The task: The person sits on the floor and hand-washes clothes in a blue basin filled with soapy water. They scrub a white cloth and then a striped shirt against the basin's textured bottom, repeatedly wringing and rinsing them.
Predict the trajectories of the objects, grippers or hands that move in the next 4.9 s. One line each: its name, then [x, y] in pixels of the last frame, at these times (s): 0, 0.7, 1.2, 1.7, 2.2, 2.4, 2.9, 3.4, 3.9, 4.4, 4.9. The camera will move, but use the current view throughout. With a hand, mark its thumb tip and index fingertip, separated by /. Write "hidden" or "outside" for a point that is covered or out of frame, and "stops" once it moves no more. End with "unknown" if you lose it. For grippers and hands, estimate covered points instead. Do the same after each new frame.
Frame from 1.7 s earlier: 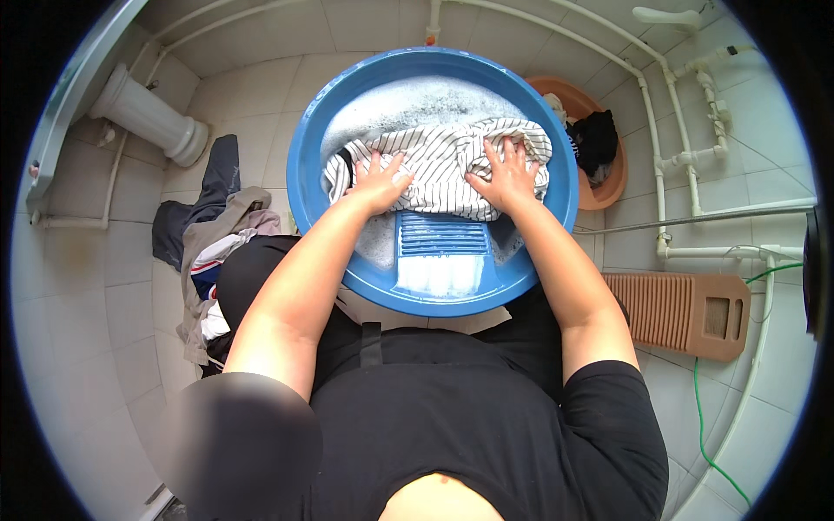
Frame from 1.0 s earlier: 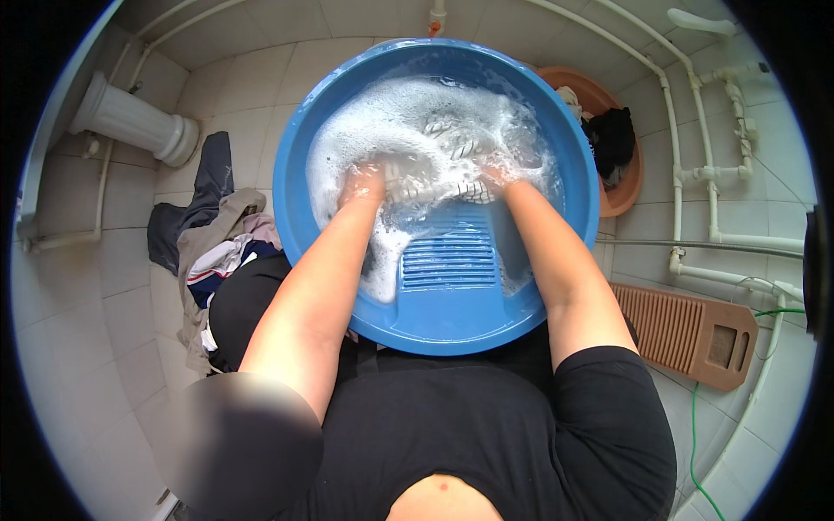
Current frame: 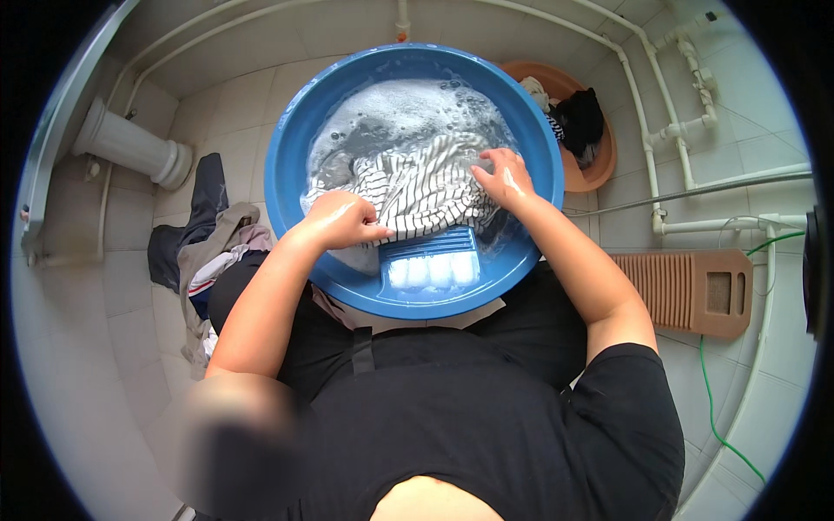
white shirt with black stripes: [417, 189] [418, 189] [407, 197] [400, 200] [407, 194] [408, 208] [413, 205] [417, 193] [408, 207] [410, 181] [414, 170]
left hand: [387, 230]/[363, 225] [403, 167]/[372, 168] [390, 150]/[398, 164] [407, 191]/[395, 168] [408, 171]/[400, 168] [413, 215]/[405, 207] [414, 200]/[405, 194] [412, 171]/[400, 171] [413, 172]/[402, 175] [354, 171]/[338, 161] [386, 168]/[369, 157]
right hand: [471, 172]/[482, 156] [445, 157]/[466, 140] [424, 159]/[422, 173] [421, 189]/[431, 179] [425, 170]/[438, 164] [424, 221]/[429, 212] [421, 207]/[431, 201] [420, 180]/[431, 175] [414, 190]/[426, 193] [458, 149]/[459, 148] [435, 161]/[441, 132]

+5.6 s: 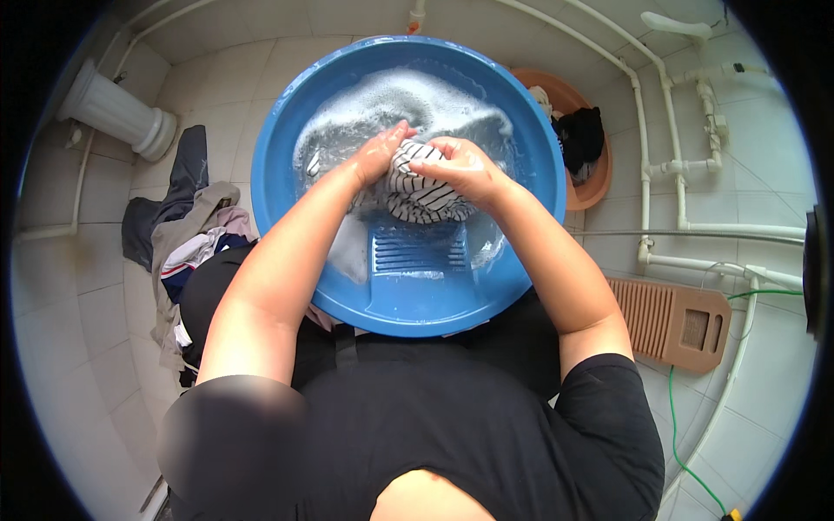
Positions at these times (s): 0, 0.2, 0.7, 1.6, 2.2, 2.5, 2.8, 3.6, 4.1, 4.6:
white shirt with black stripes: [420, 185] [422, 181] [417, 211] [404, 204] [405, 214] [403, 194] [416, 161] [411, 163] [440, 206] [458, 193]
left hand: [408, 127]/[417, 139] [397, 129]/[416, 155] [412, 183]/[398, 163] [411, 226]/[408, 211] [411, 217]/[405, 197] [400, 157]/[389, 161] [376, 155]/[347, 140] [398, 146]/[400, 145] [390, 156]/[387, 160] [414, 214]/[418, 198]
right hand: [417, 164]/[414, 161] [482, 120]/[436, 138] [443, 178]/[450, 177] [424, 232]/[429, 221] [421, 238]/[430, 220] [430, 160]/[438, 161] [482, 119]/[492, 114] [441, 169]/[441, 125] [457, 196]/[453, 178] [423, 226]/[424, 217]

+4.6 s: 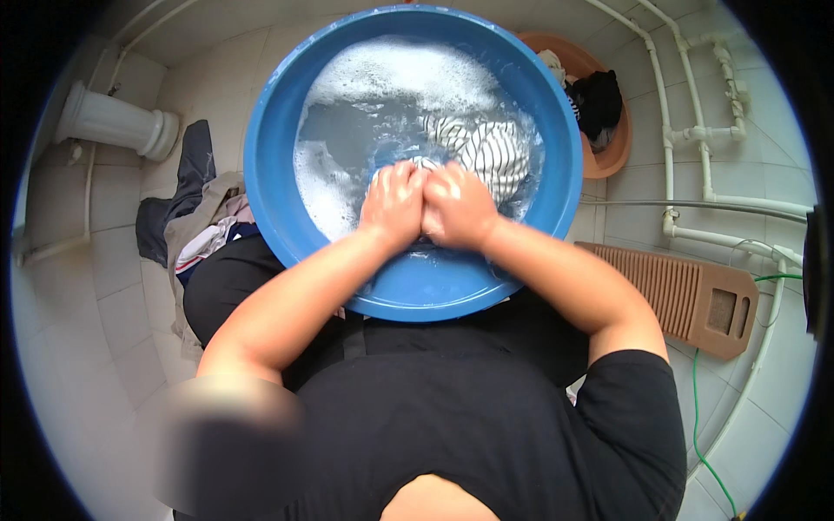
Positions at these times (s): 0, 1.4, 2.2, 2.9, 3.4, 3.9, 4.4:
white shirt with black stripes: [463, 163] [460, 158] [430, 157] [425, 148] [408, 172] [417, 164] [389, 199]
left hand: [418, 188]/[421, 171] [401, 156]/[396, 153] [368, 132]/[351, 139] [410, 146]/[389, 118] [333, 197]/[320, 168] [406, 137]/[387, 136] [411, 182]/[408, 169]
right hand: [427, 200]/[427, 190] [420, 145]/[435, 145] [457, 125]/[464, 124] [451, 123]/[476, 112] [445, 156]/[449, 147] [455, 122]/[473, 112] [411, 185]/[421, 185]

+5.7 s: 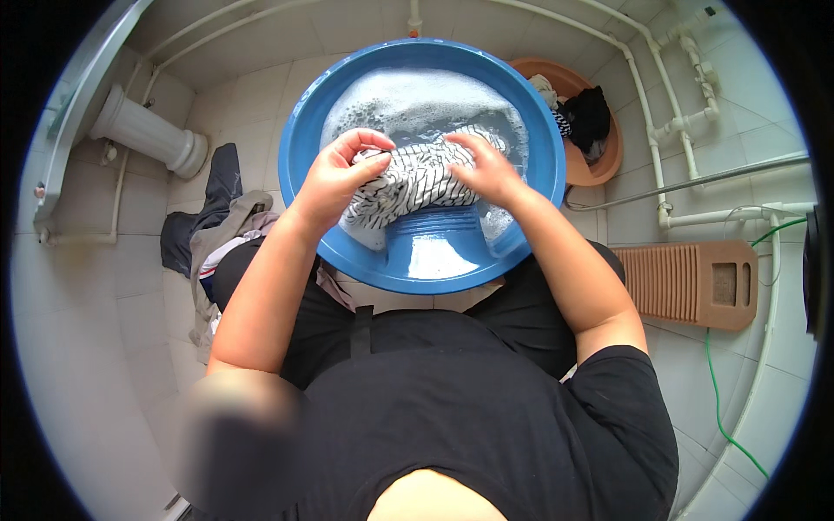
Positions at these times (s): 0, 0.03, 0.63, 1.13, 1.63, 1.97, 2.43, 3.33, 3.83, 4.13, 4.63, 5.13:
white shirt with black stripes: [414, 180] [415, 179] [456, 155] [396, 152] [419, 159] [418, 169] [425, 177] [433, 175] [432, 175] [426, 174] [425, 177] [432, 172]
left hand: [388, 159]/[391, 147] [390, 157]/[394, 142] [405, 204]/[395, 163] [292, 116]/[356, 77] [350, 138]/[354, 136] [390, 159]/[375, 170] [397, 158]/[387, 155] [394, 149]/[409, 149] [393, 140]/[404, 142] [388, 132]/[397, 133] [378, 130]/[380, 131] [395, 137]/[410, 138]
right hand: [452, 167]/[450, 138] [442, 179]/[438, 141] [509, 124]/[511, 106] [462, 181]/[460, 158] [481, 116]/[481, 109] [447, 148]/[453, 133] [434, 128]/[455, 122] [403, 133]/[411, 139] [408, 142]/[414, 149] [411, 122]/[416, 126] [417, 126]/[423, 115] [405, 125]/[411, 134]

